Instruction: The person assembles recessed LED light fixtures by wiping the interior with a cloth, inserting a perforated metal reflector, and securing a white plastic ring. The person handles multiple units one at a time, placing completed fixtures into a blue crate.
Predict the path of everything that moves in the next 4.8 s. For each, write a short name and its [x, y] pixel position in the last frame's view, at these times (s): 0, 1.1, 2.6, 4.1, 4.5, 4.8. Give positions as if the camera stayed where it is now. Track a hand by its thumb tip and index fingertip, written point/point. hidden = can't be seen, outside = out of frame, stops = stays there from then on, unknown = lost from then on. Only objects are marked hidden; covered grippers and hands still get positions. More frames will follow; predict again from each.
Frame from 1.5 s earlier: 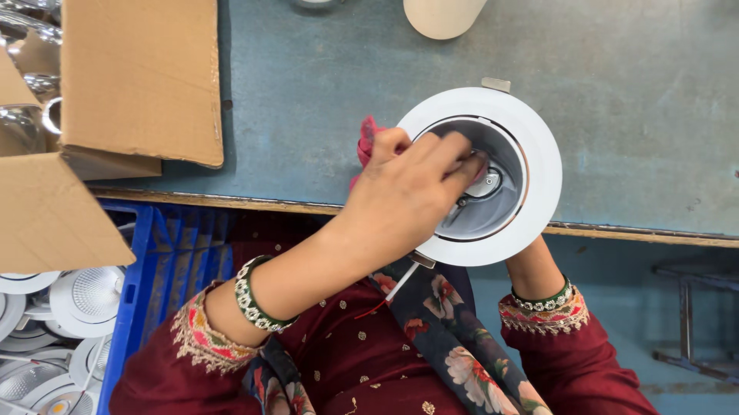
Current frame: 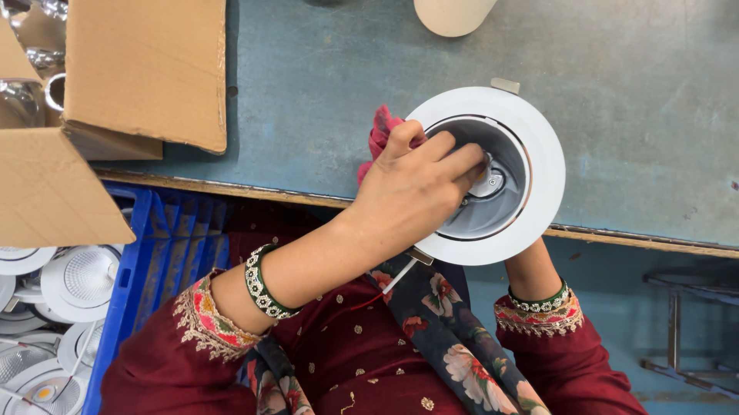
white recessed LED fixture: hidden hidden [481, 168] [518, 168] [540, 155] [541, 157]
pink wiping cloth: [382, 136] [385, 111] [382, 112] [357, 81] stops
left hand: [458, 179]/[474, 165] [459, 175]/[477, 176] [437, 176]/[435, 183] [204, 36]/[163, 13] outside/[37, 12] [86, 21]/[78, 32]

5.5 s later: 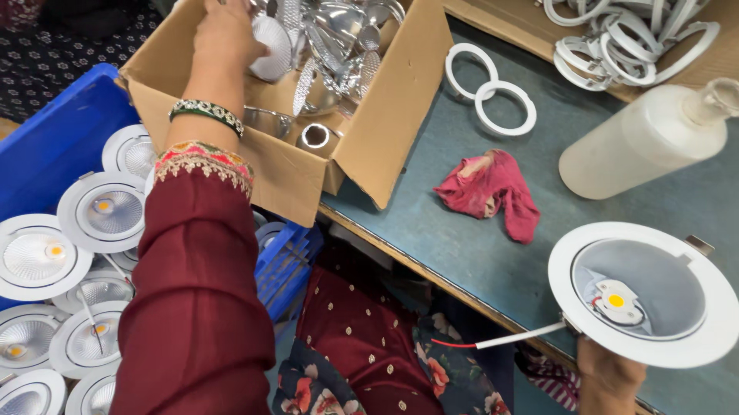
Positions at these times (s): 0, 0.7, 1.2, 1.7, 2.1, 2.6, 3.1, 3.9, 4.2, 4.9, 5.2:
white recessed LED fixture: [642, 294] [629, 284] [622, 294] [612, 289] [630, 294] [630, 295] [623, 290] [628, 290] [633, 292] [623, 303] [613, 304]
perforated metal reflector: hidden [265, 67] [248, 71] [583, 106] [702, 304] [710, 303] [707, 294] [701, 292] [707, 295] [697, 304] [677, 309]
left hand: [274, 53]/[243, 7] [250, 47]/[237, 48] [309, 80]/[283, 41] [562, 199]/[573, 72] [658, 340]/[738, 299] [668, 346]/outside [670, 340]/outside [671, 343]/[738, 297] [677, 340]/outside [657, 334]/[735, 312] [644, 344]/[716, 313]
right hand: [626, 339]/[624, 292] [603, 323]/[630, 280] [625, 318]/[625, 279] [636, 315]/[623, 268] [639, 301]/[623, 256] [634, 300]/[623, 263] [628, 295]/[621, 263] [640, 294]/[631, 262] [641, 294]/[632, 260] [634, 321]/[628, 275] [642, 311]/[626, 273]

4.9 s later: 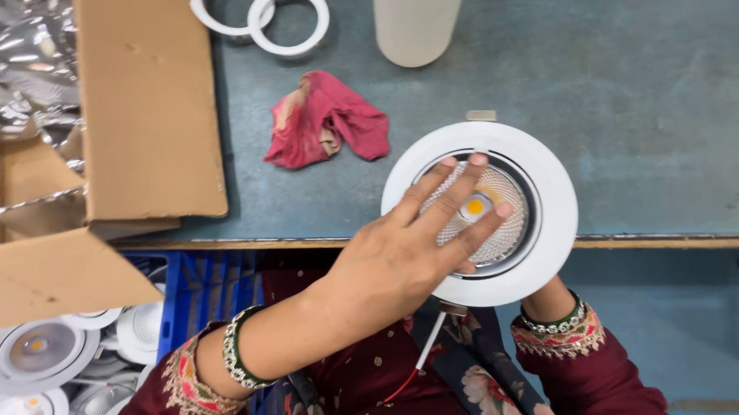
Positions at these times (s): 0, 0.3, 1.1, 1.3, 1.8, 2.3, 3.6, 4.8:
white recessed LED fixture: [480, 213] [477, 218] [483, 196] [476, 188] [490, 166] [462, 183] [464, 190] [517, 175]
perforated metal reflector: [479, 213] [468, 230] [478, 193] [473, 186] [486, 162] [456, 183] [453, 190] [509, 180]
white plastic ring: [232, 8] [232, 8] [243, 24] [299, 55] [314, 145] [396, 215] [460, 193] [507, 180]
white plastic ring: [289, 23] [289, 23] [289, 23] [334, 86] [391, 127] stops
left hand: [466, 262]/[504, 208] [463, 276]/[496, 215] [332, 63]/[279, 3] [330, 88]/[279, 22] [312, 197]/[314, 89] [413, 286]/[392, 143] [462, 270]/[460, 131] [497, 197]/[458, 101]
right hand: [490, 230]/[479, 177] [498, 212]/[481, 174] [487, 237]/[485, 184] [481, 228]/[484, 176] [477, 217]/[493, 168] [458, 217]/[467, 146] [463, 219]/[455, 139] [485, 211]/[481, 165]

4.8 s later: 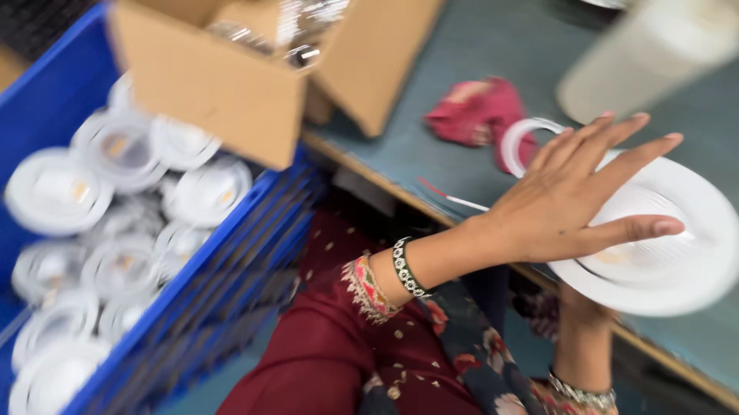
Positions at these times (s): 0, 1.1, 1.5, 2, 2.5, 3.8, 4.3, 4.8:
white recessed LED fixture: [644, 236] outside [99, 236] [101, 234] [101, 234] hidden hidden hidden
perforated metal reflector: [633, 236] outside [98, 236] [100, 233] [100, 233] hidden hidden hidden
white plastic ring: [635, 235] outside [98, 236] [100, 233] [100, 233] hidden hidden hidden
left hand: [659, 235]/[661, 143] outside [104, 232]/[98, 227] [94, 225]/[78, 224] [60, 226]/[43, 217] [686, 355]/[738, 319] [614, 336]/[616, 300] [650, 344]/[676, 303]
right hand: [597, 251]/[605, 214] [383, 281]/[388, 239] [362, 286]/[361, 246] [338, 291]/[332, 259] [375, 350]/[365, 333] outside unknown

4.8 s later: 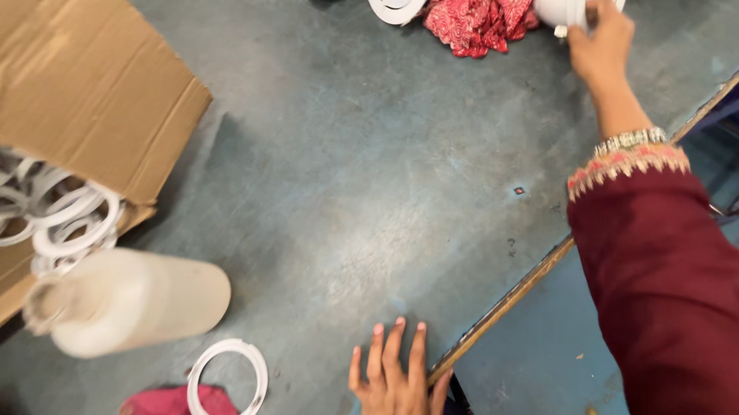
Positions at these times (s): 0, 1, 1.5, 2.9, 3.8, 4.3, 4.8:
pink wiping cloth: [173, 403] [173, 403] [150, 409] outside outside [291, 404] outside
white recessed LED fixture: [574, 9] [299, 398] outside outside outside outside outside
left hand: [449, 365]/[418, 326] outside outside outside outside outside/[256, 409] outside/[271, 400]
right hand: [571, 33]/[578, 14] outside [369, 411]/[366, 365] outside/[230, 380] outside/[219, 398] outside/[235, 371] outside/[258, 379]

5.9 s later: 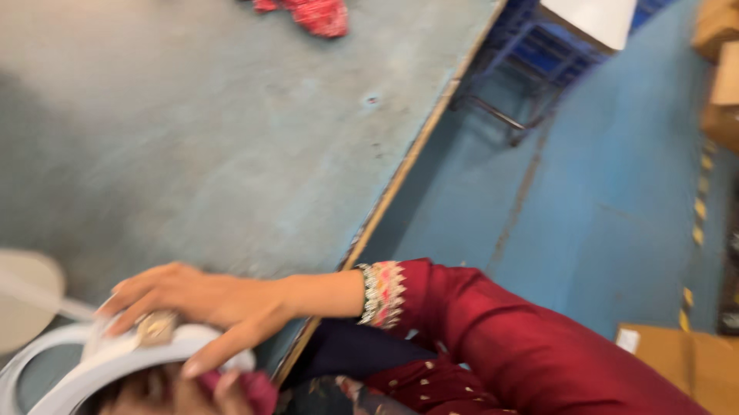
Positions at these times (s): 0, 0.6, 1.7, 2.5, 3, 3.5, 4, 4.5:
pink wiping cloth: [245, 390] [158, 414] outside outside outside outside outside outside
white recessed LED fixture: [156, 380] [124, 399] [124, 402] [131, 405] [127, 401] [133, 400] [160, 346] [174, 328]
left hand: [227, 359]/[163, 332] [240, 368]/[144, 351] [220, 371]/[133, 363] [218, 367]/[117, 378] [243, 375]/[150, 359] [220, 393]/[118, 391] outside unknown
right hand: [190, 373]/[132, 322] [171, 371]/[101, 324] [181, 384]/[100, 332] [182, 385]/[107, 331] [180, 384]/[100, 329] [183, 385]/[105, 326] [202, 324]/[155, 270] [215, 325]/[171, 262]

